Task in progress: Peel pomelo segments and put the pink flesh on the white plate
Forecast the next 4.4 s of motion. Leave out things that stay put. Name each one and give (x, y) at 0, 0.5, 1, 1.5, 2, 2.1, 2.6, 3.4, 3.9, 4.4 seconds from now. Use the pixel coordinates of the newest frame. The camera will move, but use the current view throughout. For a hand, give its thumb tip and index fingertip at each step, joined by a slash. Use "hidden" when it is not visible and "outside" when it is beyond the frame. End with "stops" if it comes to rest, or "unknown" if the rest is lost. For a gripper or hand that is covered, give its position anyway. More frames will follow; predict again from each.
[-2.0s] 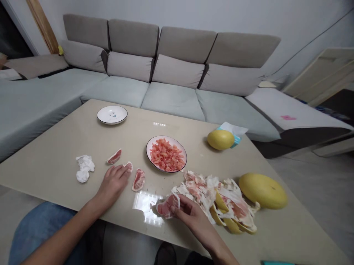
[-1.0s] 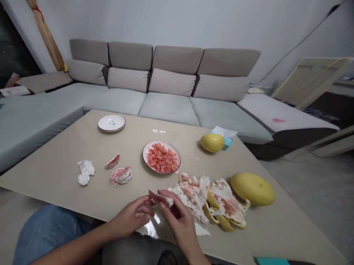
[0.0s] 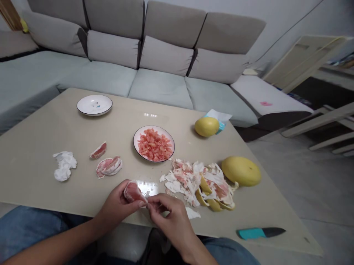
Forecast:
large pink pomelo segment: (134, 194) (135, 195) (140, 202) (136, 197) (139, 202) (139, 203) (141, 210) (143, 222) (144, 214) (143, 209)
left hand: (145, 202)/(138, 195) (146, 203)/(137, 196) (146, 212)/(145, 208) (140, 208)/(143, 193) (144, 203)/(146, 199) (144, 201)/(146, 201) (147, 202)/(148, 209) (146, 207)/(148, 220) (150, 217)/(152, 197) (148, 208)/(154, 204)
right hand: (149, 204)/(145, 205) (149, 204)/(146, 208) (153, 223)/(152, 223) (165, 195)/(166, 200) (181, 184)/(175, 182) (178, 183)/(172, 181) (148, 204)/(147, 205) (152, 215)/(156, 216) (150, 214)/(154, 216) (158, 207)/(158, 211)

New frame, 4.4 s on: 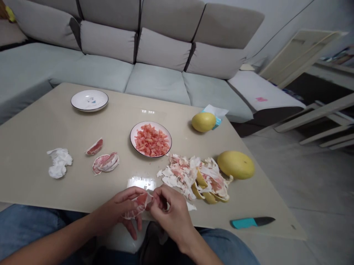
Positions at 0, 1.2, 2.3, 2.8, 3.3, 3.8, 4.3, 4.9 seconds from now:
large pink pomelo segment: (139, 204) (138, 203) (131, 198) (138, 202) (140, 208) (137, 205) (141, 209) (140, 206)
left hand: (144, 202)/(151, 199) (141, 195)/(145, 196) (139, 202)/(141, 196) (140, 201)/(145, 200) (140, 208)/(147, 208) (140, 207)/(142, 207) (143, 213)/(147, 217) (136, 206)/(142, 206)
right hand: (155, 201)/(154, 205) (147, 195)/(149, 207) (169, 184)/(162, 181) (150, 205)/(142, 202) (152, 212)/(148, 214) (149, 210)/(140, 210) (151, 213)/(147, 217) (151, 197)/(150, 197)

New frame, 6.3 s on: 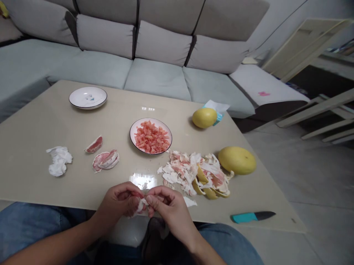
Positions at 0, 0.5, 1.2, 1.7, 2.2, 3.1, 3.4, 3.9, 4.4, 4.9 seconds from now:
large pink pomelo segment: (138, 205) (133, 200) (131, 201) (130, 198) (131, 201) (131, 200) (131, 198) (131, 200) (128, 199) (127, 198)
left hand: (140, 197)/(141, 197) (136, 185)/(136, 187) (135, 190)/(137, 191) (136, 188)/(140, 184) (141, 206)/(141, 195) (141, 198)/(140, 198) (139, 194)/(138, 195) (142, 198)/(140, 200) (139, 197)/(139, 199) (138, 198)/(139, 198)
right hand: (146, 196)/(146, 200) (143, 200)/(145, 205) (157, 190)/(156, 199) (174, 180)/(168, 172) (145, 199)/(142, 199) (146, 192)/(145, 197) (165, 181)/(159, 171) (144, 195)/(139, 193) (143, 197)/(144, 201) (140, 204)/(141, 200)

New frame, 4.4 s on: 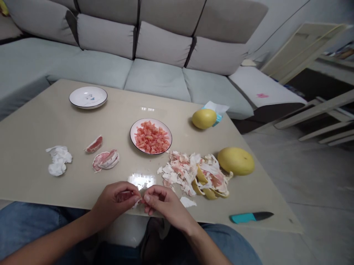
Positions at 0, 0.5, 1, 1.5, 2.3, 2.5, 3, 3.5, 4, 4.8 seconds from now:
large pink pomelo segment: (128, 199) (127, 198) (128, 200) (129, 200) (126, 198) (123, 193) (126, 193) (128, 197) stops
small piece of pink pomelo flesh: hidden hidden hidden hidden (160, 141) (153, 134) hidden hidden hidden hidden
left hand: (139, 197)/(140, 199) (138, 198)/(139, 198) (140, 198)/(138, 199) (140, 196)/(137, 197) (136, 189)/(134, 192) (133, 185)/(132, 188) (136, 190)/(137, 187) (135, 202)/(138, 185) (136, 202)/(137, 187) (134, 199)/(136, 191)
right hand: (144, 197)/(144, 201) (140, 204)/(141, 200) (145, 202)/(145, 203) (150, 197)/(147, 199) (161, 142)/(156, 139) (157, 137)/(152, 134) (139, 191)/(139, 190) (138, 200)/(133, 197) (137, 200)/(133, 194) (138, 196)/(137, 191)

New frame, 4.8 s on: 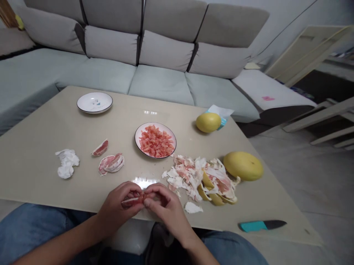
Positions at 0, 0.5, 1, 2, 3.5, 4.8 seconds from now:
left hand: (141, 203)/(142, 195) (143, 205)/(144, 201) (143, 209)/(146, 207) (143, 197)/(147, 188) (144, 206)/(149, 202) (145, 200)/(147, 198)
right hand: (145, 200)/(144, 195) (147, 203)/(143, 199) (154, 194)/(151, 194) (150, 200)/(145, 193) (156, 205)/(152, 207) (159, 194)/(158, 197)

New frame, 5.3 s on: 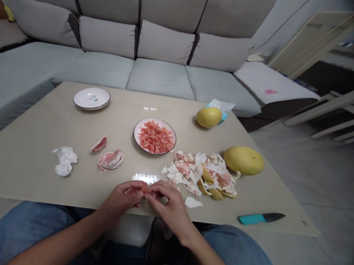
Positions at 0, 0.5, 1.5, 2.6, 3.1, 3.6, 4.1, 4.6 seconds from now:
left hand: (143, 192)/(145, 188) (144, 195)/(147, 191) (141, 185)/(143, 188) (143, 188)/(145, 188) (144, 189)/(145, 188) (144, 197)/(145, 192) (145, 199)/(148, 196) (146, 199)/(145, 197)
right hand: (147, 194)/(145, 194) (152, 197)/(146, 194) (156, 192)/(152, 194) (160, 182)/(158, 183) (164, 185)/(158, 188) (147, 198)/(144, 193) (148, 198)/(145, 197) (149, 193)/(150, 197)

